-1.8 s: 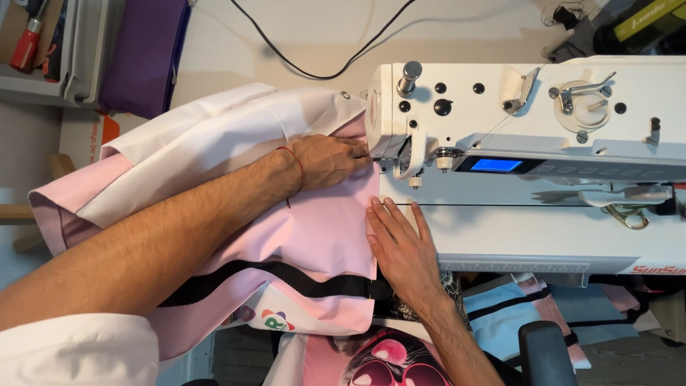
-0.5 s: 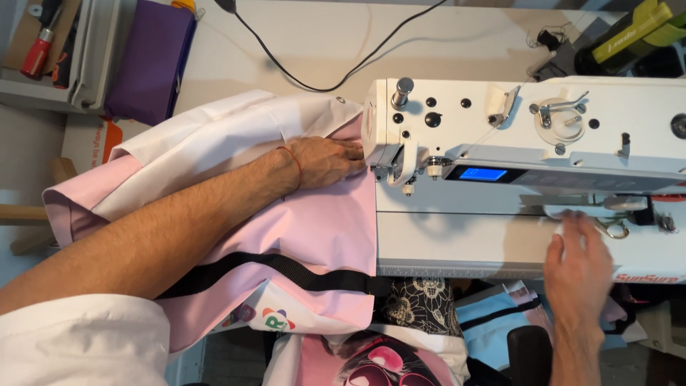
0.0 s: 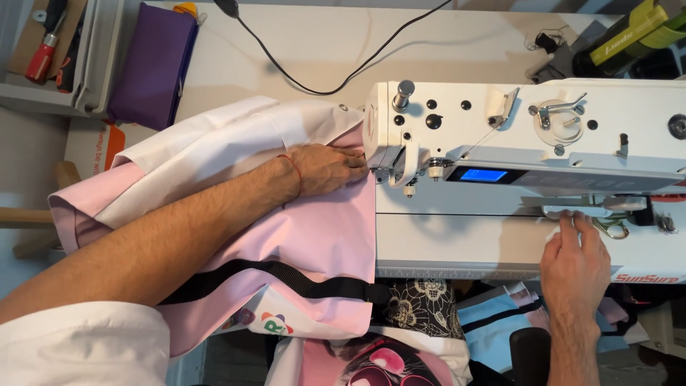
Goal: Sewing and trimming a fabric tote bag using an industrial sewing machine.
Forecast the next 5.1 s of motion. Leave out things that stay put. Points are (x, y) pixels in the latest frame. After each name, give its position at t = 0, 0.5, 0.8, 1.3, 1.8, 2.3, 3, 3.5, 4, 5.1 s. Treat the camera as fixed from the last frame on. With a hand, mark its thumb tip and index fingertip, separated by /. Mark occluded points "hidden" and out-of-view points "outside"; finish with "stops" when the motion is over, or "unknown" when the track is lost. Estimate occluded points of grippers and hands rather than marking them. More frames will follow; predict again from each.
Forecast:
pink, white and blue tote bag with black straps: (244, 227) (245, 231) (244, 233) (243, 235) (244, 236) (243, 237) (248, 232) (249, 230) (251, 233) (254, 253)
left hand: (346, 177)/(364, 169) (346, 179)/(363, 172) (348, 182)/(364, 175) (347, 184)/(361, 176) (347, 186)/(362, 178) (346, 188)/(361, 179) (348, 182)/(367, 172) (348, 184)/(367, 168) (349, 181)/(366, 167) (347, 195)/(356, 176)
right hand: (557, 236)/(563, 219) (556, 235)/(564, 218) (557, 234)/(564, 217) (556, 233)/(563, 217) (556, 232)/(565, 215) (557, 234)/(584, 212) (557, 235)/(587, 207) (550, 235)/(577, 205) (543, 236)/(566, 209) unknown

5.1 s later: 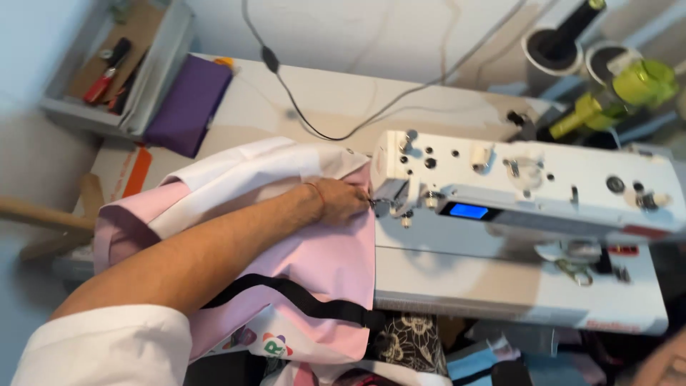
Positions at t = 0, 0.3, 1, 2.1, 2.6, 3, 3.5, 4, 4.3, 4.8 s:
pink, white and blue tote bag with black straps: (257, 252) (254, 226) (263, 250) (264, 262) (256, 272) (255, 271) (243, 265) (236, 273) stops
gold-handled scissors: (568, 266) (568, 266) (568, 266) (568, 266) (568, 266) (568, 266) (558, 241) (528, 249) (515, 248) (437, 261)
left hand: (351, 209)/(359, 195) (364, 231)/(357, 189) (366, 235)/(358, 179) (359, 191)/(361, 179) (345, 188)/(350, 178) (345, 191)/(347, 182) (345, 191)/(341, 190) (352, 184)/(346, 179) (356, 185)/(350, 181) (372, 197)/(366, 185)

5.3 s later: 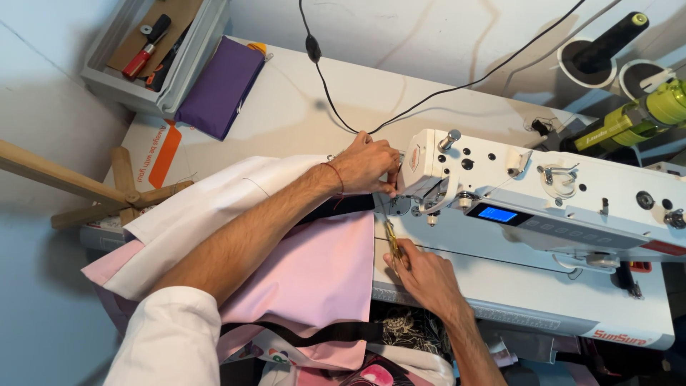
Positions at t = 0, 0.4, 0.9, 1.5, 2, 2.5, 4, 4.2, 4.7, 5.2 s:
pink, white and blue tote bag with black straps: (252, 266) (250, 262) (252, 260) (248, 263) (247, 251) (247, 248) (237, 255) stops
gold-handled scissors: (391, 236) (381, 226) (388, 258) (371, 227) (373, 222) (374, 225) (473, 234) stops
left hand: (393, 203)/(383, 191) (394, 200)/(382, 188) (367, 186)/(359, 177) (348, 188)/(348, 176) (363, 184)/(357, 176) (375, 201)/(371, 188) (377, 185)/(376, 171) (379, 181)/(374, 171) (379, 182)/(373, 175) (376, 182)/(375, 180)
right hand: (387, 257)/(397, 247) (382, 243)/(376, 242) (402, 264)/(382, 280) (380, 234)/(364, 251) (383, 229)/(367, 250) (382, 231)/(366, 247) (395, 216)/(396, 206) (395, 212)/(398, 205) (396, 211)/(398, 204) (396, 205)/(407, 204)

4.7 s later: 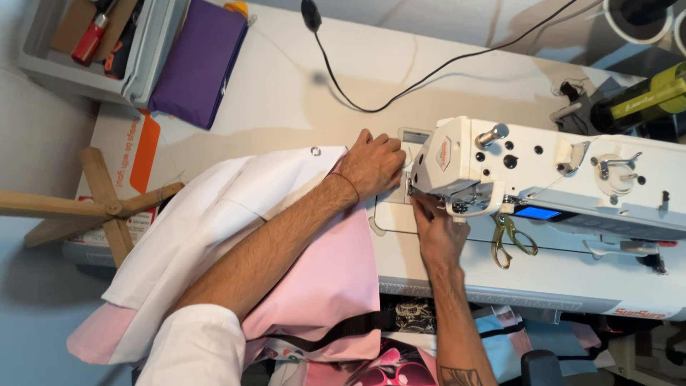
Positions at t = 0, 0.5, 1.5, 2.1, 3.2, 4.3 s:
pink, white and blue tote bag with black straps: (247, 259) (247, 259) (247, 259) (247, 259) (247, 259) (233, 279)
left hand: (398, 172)/(390, 164) (394, 173)/(394, 172) (397, 161)/(393, 157) (409, 163)/(398, 171) (388, 153)/(398, 141) (303, 197)/(313, 192)
right hand: (417, 202)/(419, 195) (415, 193)/(425, 187) (450, 178)/(444, 173) (433, 174)/(435, 177) (432, 217)/(428, 207) (345, 330)/(352, 324)

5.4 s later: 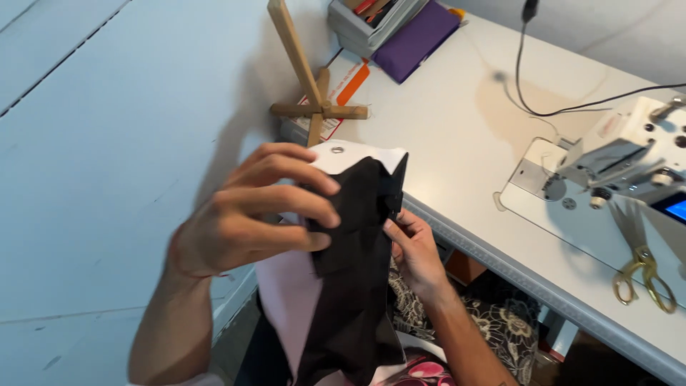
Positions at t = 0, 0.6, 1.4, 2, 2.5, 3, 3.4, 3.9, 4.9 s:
pink, white and blue tote bag with black straps: (332, 263) (347, 252) (411, 337) (429, 353) (421, 353) (414, 351) (419, 339) (415, 327) (418, 335)
left hand: (320, 252)/(311, 245) (187, 305)/(206, 293) outside outside outside outside outside outside outside
right hand: (388, 220)/(379, 213) (436, 254)/(443, 255) (512, 379)/(510, 375) outside outside outside outside outside outside

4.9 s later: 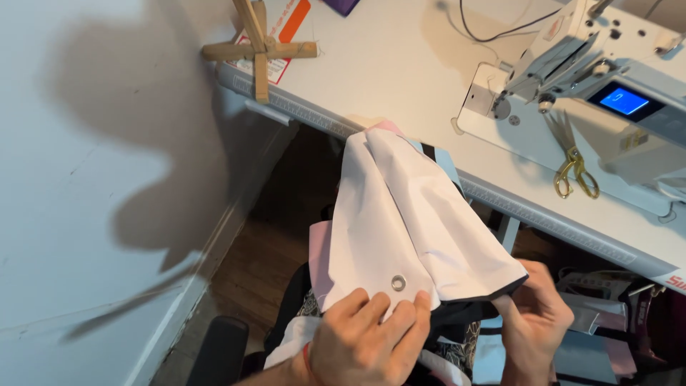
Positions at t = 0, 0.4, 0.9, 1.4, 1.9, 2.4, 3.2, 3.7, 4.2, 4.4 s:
pink, white and blue tote bag with black straps: (405, 247) (392, 250) (388, 255) (391, 266) (397, 260) (442, 250) (427, 214) (464, 246) (378, 252) (372, 258)
small metal clip: hidden hidden hidden hidden hidden hidden outside (607, 251) (425, 244) (408, 235)
left hand: (421, 319)/(419, 297) (426, 300)/(424, 272) (462, 272)/(453, 269) (451, 273)/(452, 263) (449, 279)/(448, 271) (453, 275)/(451, 268) (419, 256)/(419, 256) (479, 250)/(473, 248) (434, 246)/(441, 231) (406, 251)/(419, 213)
right hand: (481, 292)/(497, 265) (463, 291)/(472, 283) (452, 284)/(457, 276) (448, 287)/(470, 283) (447, 280)/(466, 280) (578, 316)/(590, 318) outside (595, 249)/(609, 230) (423, 256)/(428, 241) (418, 253)/(420, 241)

